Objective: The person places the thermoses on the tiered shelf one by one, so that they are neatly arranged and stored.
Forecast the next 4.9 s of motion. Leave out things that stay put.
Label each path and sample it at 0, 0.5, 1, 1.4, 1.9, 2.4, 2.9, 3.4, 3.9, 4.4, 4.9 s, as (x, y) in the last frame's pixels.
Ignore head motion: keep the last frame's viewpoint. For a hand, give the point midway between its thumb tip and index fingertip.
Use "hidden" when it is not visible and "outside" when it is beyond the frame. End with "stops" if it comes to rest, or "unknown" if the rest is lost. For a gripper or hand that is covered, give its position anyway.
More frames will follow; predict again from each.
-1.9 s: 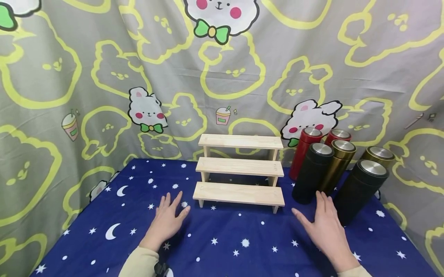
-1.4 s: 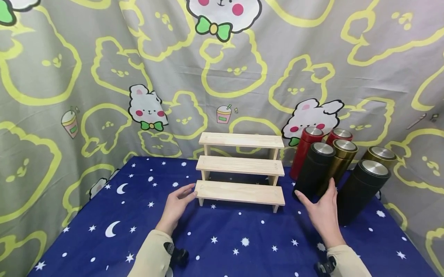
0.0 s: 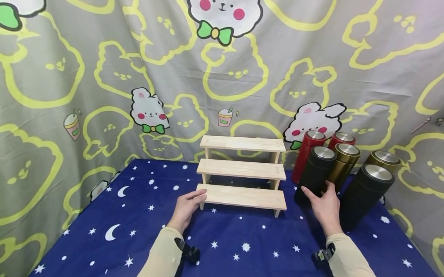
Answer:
black thermos with steel lid: (314, 176) (311, 173) (313, 165) (311, 154) (291, 138) (273, 129) (261, 124) (250, 117) (245, 108) (232, 106) (225, 110)
right hand: (317, 185) (316, 181) (316, 173) (311, 163) (292, 146) (274, 137) (262, 132) (251, 124) (244, 115) (233, 113) (226, 117)

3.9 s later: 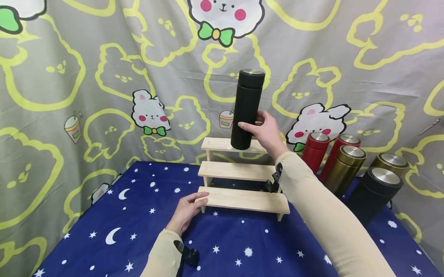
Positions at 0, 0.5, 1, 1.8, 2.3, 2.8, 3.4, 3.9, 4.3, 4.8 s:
black thermos with steel lid: (247, 109) (234, 108) (227, 111) stops
right hand: (246, 117) (235, 115) (228, 119) (235, 120) (247, 126) (259, 131) (275, 140) (284, 151) (292, 161) (302, 170)

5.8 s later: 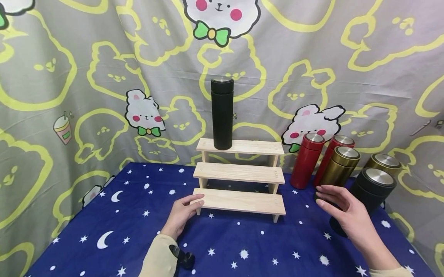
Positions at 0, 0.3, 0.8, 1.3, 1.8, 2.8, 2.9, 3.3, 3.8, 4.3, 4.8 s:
black thermos with steel lid: (364, 201) (364, 201) (364, 201) (364, 201) (364, 201) (362, 201) (362, 201) (362, 201) (358, 198) (345, 191) (334, 181)
right hand: (322, 194) (327, 198) (337, 207) (356, 216) (381, 219) (357, 209) (357, 209) (358, 210) (353, 205) (342, 196) (333, 186)

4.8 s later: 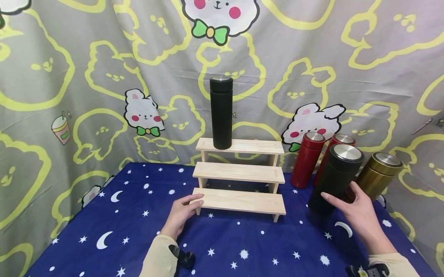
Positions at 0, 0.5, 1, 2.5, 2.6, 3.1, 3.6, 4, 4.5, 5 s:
black thermos with steel lid: (334, 180) (319, 169) (314, 159) (289, 133) (287, 132) (279, 127) (277, 120) (274, 116) (272, 112) (270, 113)
right hand: (333, 185) (319, 173) (312, 165) (287, 138) (285, 136) (277, 132) (276, 124) (273, 120) (271, 116) (268, 118)

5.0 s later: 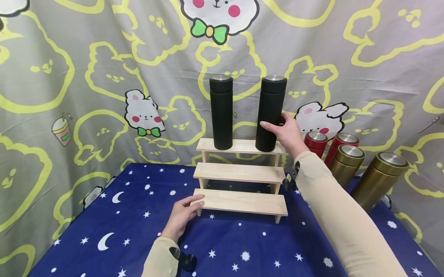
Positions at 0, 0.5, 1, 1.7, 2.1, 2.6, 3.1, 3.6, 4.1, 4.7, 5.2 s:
right hand: (269, 118) (274, 119) (284, 127) (292, 135) (303, 144) (314, 156) (322, 168) (336, 179) (355, 181) (355, 178) (351, 175)

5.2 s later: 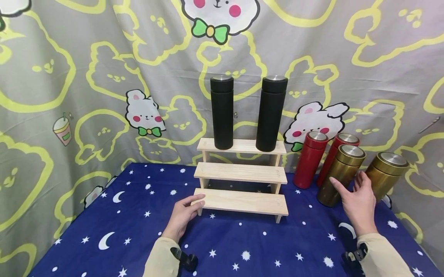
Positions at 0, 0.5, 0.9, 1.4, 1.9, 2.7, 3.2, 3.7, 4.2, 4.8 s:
gold thermos with steel lid: (341, 175) (340, 175) (339, 174) (337, 175) (335, 170) (324, 162) (318, 154) (305, 149) (291, 145) (275, 144)
right hand: (352, 175) (346, 176) (345, 176) (343, 175) (341, 171) (332, 161) (325, 153) (311, 147) (297, 143) (280, 141)

